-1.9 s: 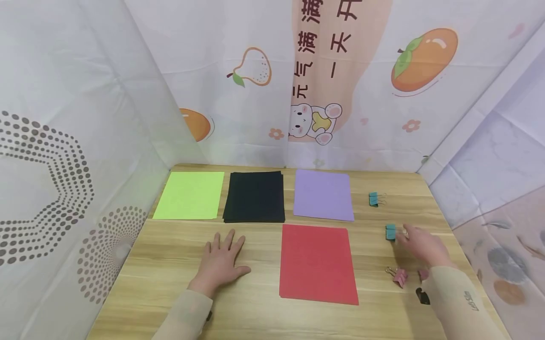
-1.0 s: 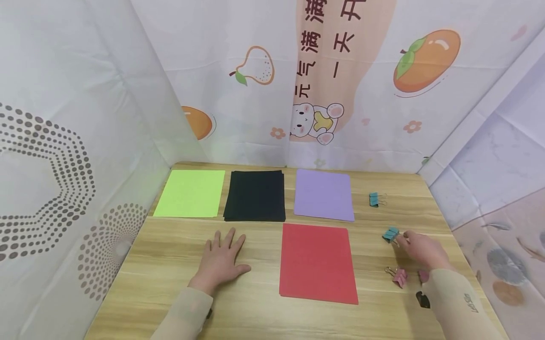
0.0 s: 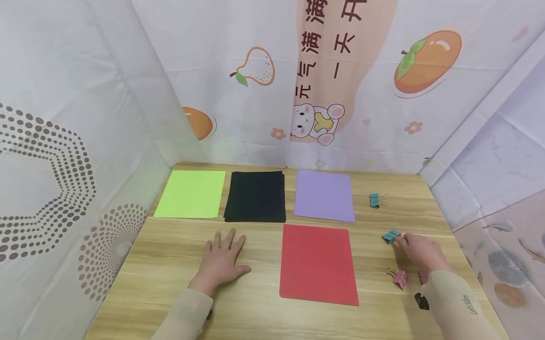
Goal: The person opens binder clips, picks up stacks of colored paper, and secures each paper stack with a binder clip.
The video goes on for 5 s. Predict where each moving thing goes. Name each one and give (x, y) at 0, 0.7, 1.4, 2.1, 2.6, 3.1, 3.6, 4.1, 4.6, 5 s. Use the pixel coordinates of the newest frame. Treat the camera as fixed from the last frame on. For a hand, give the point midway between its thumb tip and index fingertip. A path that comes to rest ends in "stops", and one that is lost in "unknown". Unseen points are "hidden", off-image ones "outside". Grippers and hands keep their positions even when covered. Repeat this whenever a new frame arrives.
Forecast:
right hand: (403, 243) (400, 243) (397, 245) (395, 249) (394, 252) (393, 254) (390, 257) (390, 258) (391, 256) (392, 252)

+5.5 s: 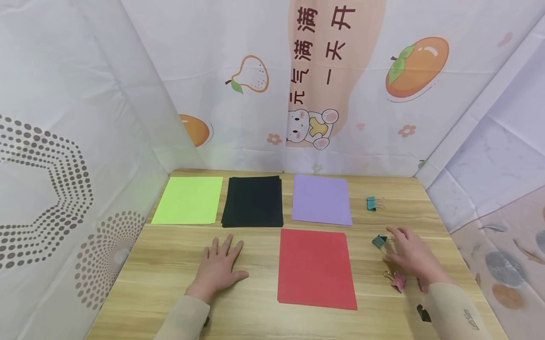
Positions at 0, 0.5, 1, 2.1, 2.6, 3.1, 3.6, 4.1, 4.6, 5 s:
right hand: (387, 245) (385, 247) (385, 248) (386, 251) (385, 252) (384, 254) stops

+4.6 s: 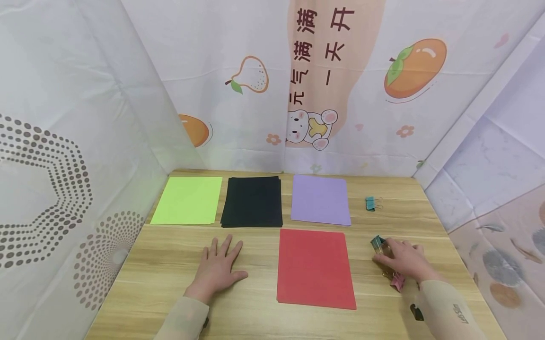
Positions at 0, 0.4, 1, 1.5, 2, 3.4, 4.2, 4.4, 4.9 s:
teal binder clip: (377, 243) (376, 243) (376, 243) (374, 243) (372, 243) (366, 243) stops

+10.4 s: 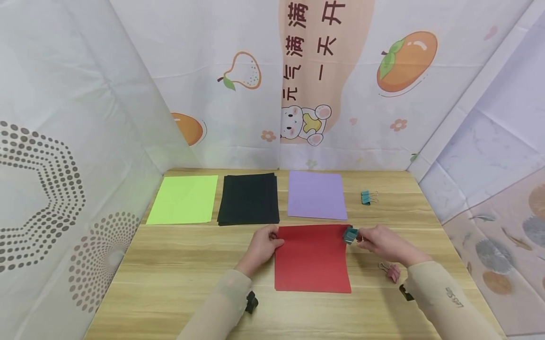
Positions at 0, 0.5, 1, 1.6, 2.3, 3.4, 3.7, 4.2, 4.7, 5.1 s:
red paper stack: (312, 257) (311, 257) (313, 258) (314, 259) (315, 256) (318, 260) (318, 261) (319, 264) stops

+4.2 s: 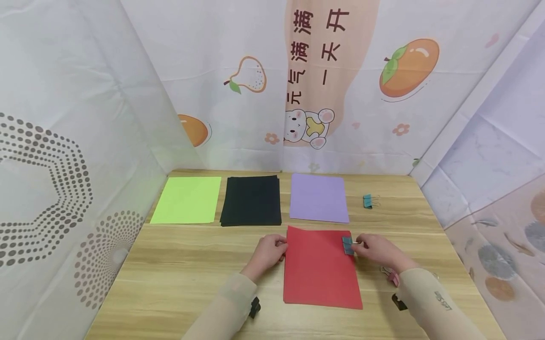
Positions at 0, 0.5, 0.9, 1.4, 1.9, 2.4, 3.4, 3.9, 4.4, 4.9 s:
pink binder clip: (393, 279) (393, 279) (393, 279) (393, 279) (393, 279) (393, 279) (391, 271) (390, 269) (385, 264) (381, 259)
left hand: (286, 247) (284, 245) (279, 243) (270, 245) (264, 252) stops
right hand: (353, 250) (354, 247) (363, 244) (379, 245) (387, 252) (390, 264) (390, 269) (392, 267) (390, 265) (387, 261)

